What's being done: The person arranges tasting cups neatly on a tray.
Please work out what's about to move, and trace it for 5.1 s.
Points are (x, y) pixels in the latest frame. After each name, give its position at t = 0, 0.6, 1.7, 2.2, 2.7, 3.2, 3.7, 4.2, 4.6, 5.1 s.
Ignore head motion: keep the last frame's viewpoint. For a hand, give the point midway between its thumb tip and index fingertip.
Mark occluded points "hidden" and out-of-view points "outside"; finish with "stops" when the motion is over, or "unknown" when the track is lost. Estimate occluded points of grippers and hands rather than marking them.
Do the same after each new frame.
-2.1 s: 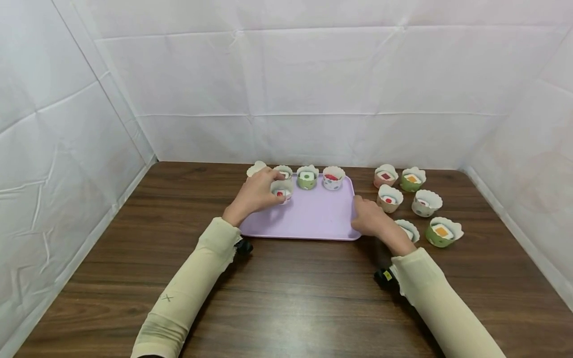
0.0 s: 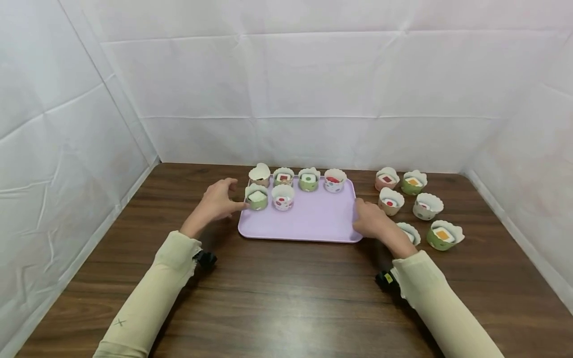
green paper cup with orange-centered sushi: (444, 236) (444, 236) (444, 236) (444, 236) (444, 236) (442, 236) (444, 236) (448, 232) (446, 223) (430, 210)
left hand: (247, 193) (250, 206) stops
right hand: (357, 211) (356, 211) (390, 195) (443, 207) (439, 230) (438, 233) (439, 232) (443, 229) (440, 220) (424, 207)

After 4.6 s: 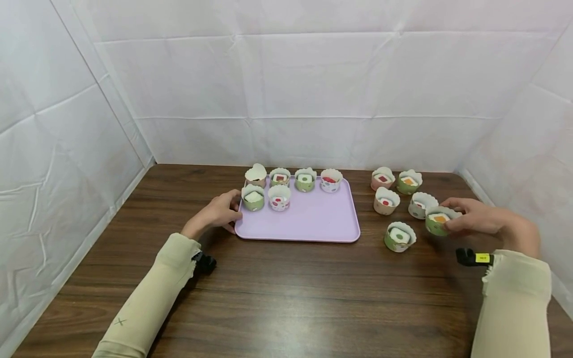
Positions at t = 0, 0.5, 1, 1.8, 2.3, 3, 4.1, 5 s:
green paper cup with orange-centered sushi: (441, 222) (425, 209) (392, 202) (359, 201) (333, 192) (309, 197) stops
right hand: (435, 218) (419, 206) (390, 199) (355, 200) (330, 190) (310, 195) stops

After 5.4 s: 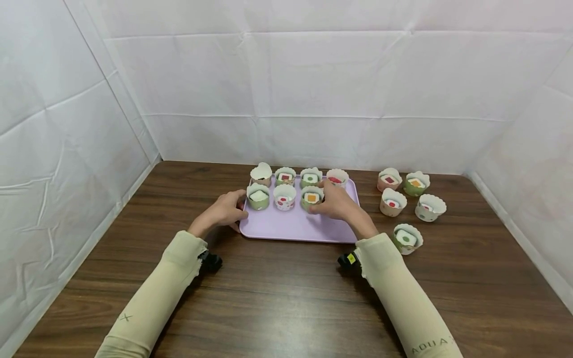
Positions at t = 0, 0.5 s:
right hand: (316, 196) (325, 189)

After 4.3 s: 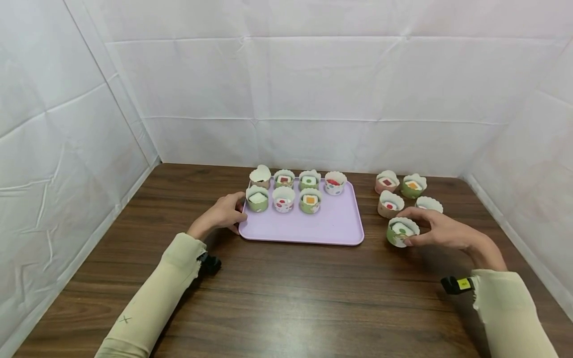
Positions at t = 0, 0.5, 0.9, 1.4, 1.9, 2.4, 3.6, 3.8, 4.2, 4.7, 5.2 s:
green paper cup with green-centered sushi: (403, 233) (397, 225) (388, 212) (368, 203) (353, 192) (344, 194) (340, 201) stops
right hand: (397, 229) (391, 222) (383, 208) (363, 199) (350, 189) (342, 191) (338, 199) stops

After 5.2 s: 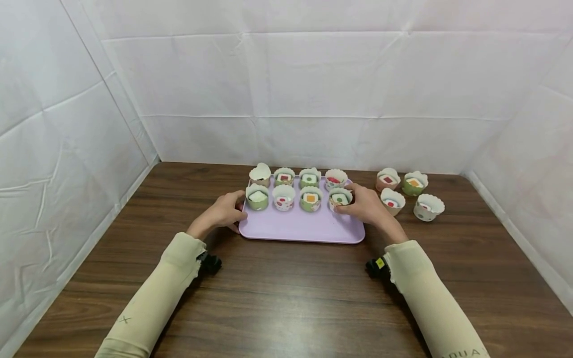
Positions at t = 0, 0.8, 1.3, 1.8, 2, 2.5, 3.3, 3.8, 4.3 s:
right hand: (341, 196) (342, 195) (355, 186) (385, 174) (402, 173) (422, 182) (421, 197) (421, 201) (425, 204)

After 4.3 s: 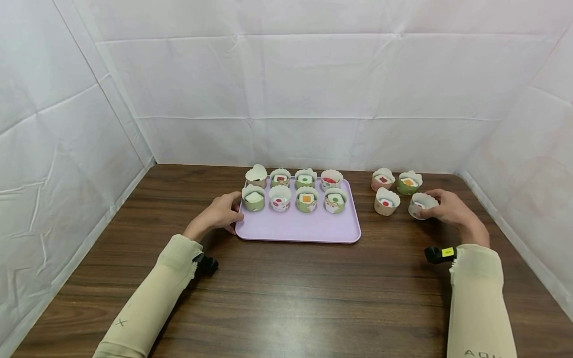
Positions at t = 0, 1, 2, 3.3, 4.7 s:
white patterned paper cup with red-centered sushi: (424, 207) (428, 200) (405, 186) (336, 192) (258, 211)
right hand: (420, 203) (422, 198) (400, 184) (334, 190) (261, 208)

